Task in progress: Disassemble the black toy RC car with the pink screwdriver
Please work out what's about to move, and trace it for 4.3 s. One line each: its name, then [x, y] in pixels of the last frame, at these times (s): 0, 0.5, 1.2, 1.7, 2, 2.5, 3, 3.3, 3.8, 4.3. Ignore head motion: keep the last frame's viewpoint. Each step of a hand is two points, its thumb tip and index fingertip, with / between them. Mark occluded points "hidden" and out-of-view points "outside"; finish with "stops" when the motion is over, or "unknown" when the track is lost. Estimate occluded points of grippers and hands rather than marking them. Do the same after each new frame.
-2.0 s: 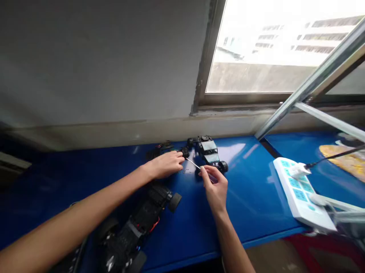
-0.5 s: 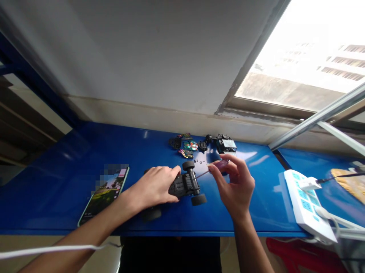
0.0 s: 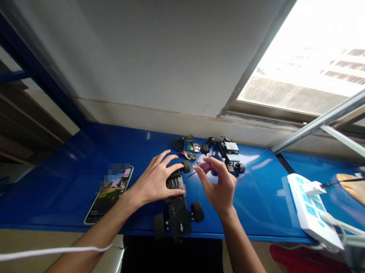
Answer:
pink screwdriver: [201, 168] [188, 166] [187, 171] [186, 170] [187, 169] [182, 169] [181, 168] stops
left hand: [183, 193]/[184, 167] [186, 194]/[183, 168] [168, 184]/[149, 158] [182, 193]/[177, 166] [181, 193]/[176, 169] [177, 188]/[172, 166] [176, 188]/[173, 168] stops
right hand: [198, 168]/[203, 160] [182, 166]/[183, 160] [181, 171]/[187, 164] [181, 170]/[183, 162] [186, 171]/[184, 163] [171, 162]/[182, 168] [181, 165]/[171, 154] [177, 163]/[177, 158] [174, 166]/[173, 159] [178, 165]/[172, 153]

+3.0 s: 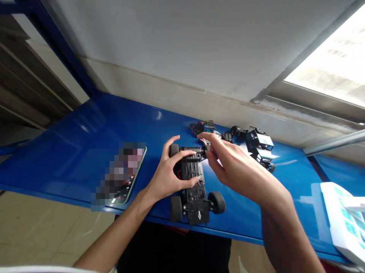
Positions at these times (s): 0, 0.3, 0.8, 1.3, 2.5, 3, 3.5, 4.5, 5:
right hand: [211, 153]/[198, 138] [205, 150]/[202, 144] [201, 153]/[199, 145] [207, 153]/[200, 137] [212, 157]/[199, 149] [212, 158]/[197, 147] [211, 156]/[199, 144] [206, 150]/[204, 146] [206, 149]/[203, 145]

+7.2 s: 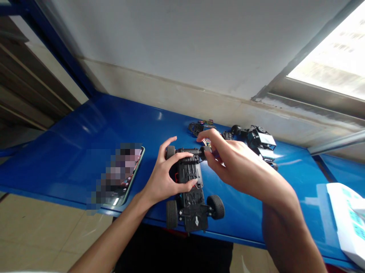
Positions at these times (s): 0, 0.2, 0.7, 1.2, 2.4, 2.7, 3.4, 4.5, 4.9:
right hand: [210, 154]/[198, 143] [207, 154]/[200, 147] [208, 154]/[199, 146] [211, 156]/[199, 149] [207, 150]/[202, 143] [211, 154]/[199, 143] [203, 148]/[203, 145] [202, 150]/[202, 145] [210, 152]/[203, 147]

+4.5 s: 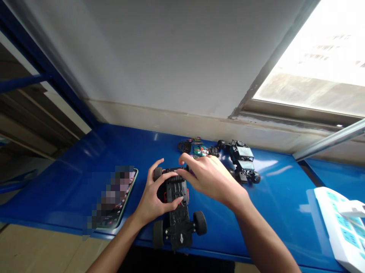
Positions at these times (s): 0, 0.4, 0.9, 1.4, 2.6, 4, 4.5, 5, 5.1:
black toy RC car: [177, 206] [179, 207] [181, 213] [182, 216] [184, 204] stops
pink screwdriver: hidden hidden hidden [213, 161] [229, 150] [234, 158] stops
left hand: [178, 196]/[176, 176] [179, 199]/[176, 175] [183, 204]/[180, 176] [186, 206]/[183, 171] unknown
right hand: [181, 170]/[182, 165] [187, 172]/[182, 167] [193, 174]/[181, 166] [212, 162]/[202, 156] [229, 152]/[222, 146] [232, 158]/[226, 154] stops

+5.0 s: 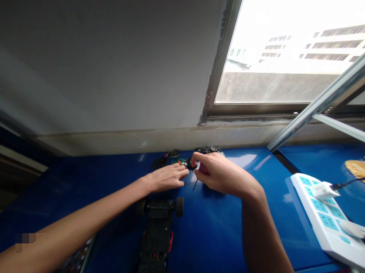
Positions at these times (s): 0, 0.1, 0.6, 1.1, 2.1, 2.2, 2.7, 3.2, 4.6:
black toy RC car: [157, 242] [157, 242] [157, 242] [157, 242] [157, 242] [157, 242] [157, 242] [157, 242] [150, 246]
pink screwdriver: [200, 171] [200, 171] [199, 171] [199, 171] [201, 170] [201, 170] [201, 170] [201, 170] [180, 201]
left hand: [181, 182]/[177, 186] [181, 182]/[177, 186] [181, 181]/[179, 183] [180, 183]/[178, 186] [183, 184]/[179, 187] [183, 183]/[179, 186] [183, 182]/[179, 185] [181, 182]/[178, 187] [149, 263]/[166, 222]
right hand: [199, 171]/[193, 170] [199, 171]/[193, 170] [197, 172]/[193, 171] [198, 171]/[193, 171] [199, 171]/[194, 169] [199, 171]/[194, 169] [199, 172]/[194, 169] [198, 172]/[193, 170] [164, 207]/[170, 208]

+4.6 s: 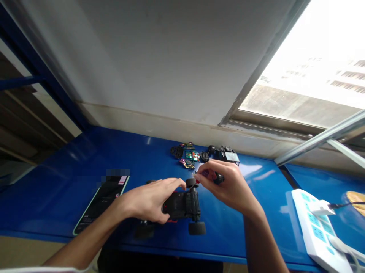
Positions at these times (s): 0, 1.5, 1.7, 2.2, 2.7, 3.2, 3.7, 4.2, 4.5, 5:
black toy RC car: [171, 207] [183, 204] [186, 204] [186, 204] [184, 205] [180, 206] stops
pink screwdriver: [209, 175] [216, 182] [219, 182] [220, 182] [215, 183] hidden hidden hidden hidden hidden
left hand: [171, 218]/[185, 193] [191, 221]/[194, 197] [193, 220]/[196, 197] [194, 220]/[197, 195] [192, 221]/[196, 194] [186, 225]/[190, 201] [183, 228]/[189, 200] stops
right hand: [196, 176]/[199, 179] [207, 179]/[210, 184] [211, 180]/[214, 185] [212, 180]/[214, 184] [206, 180]/[209, 185] [196, 186]/[199, 192] [195, 190]/[190, 185] [193, 189]/[189, 185] [194, 193]/[185, 186] [196, 190]/[186, 183]

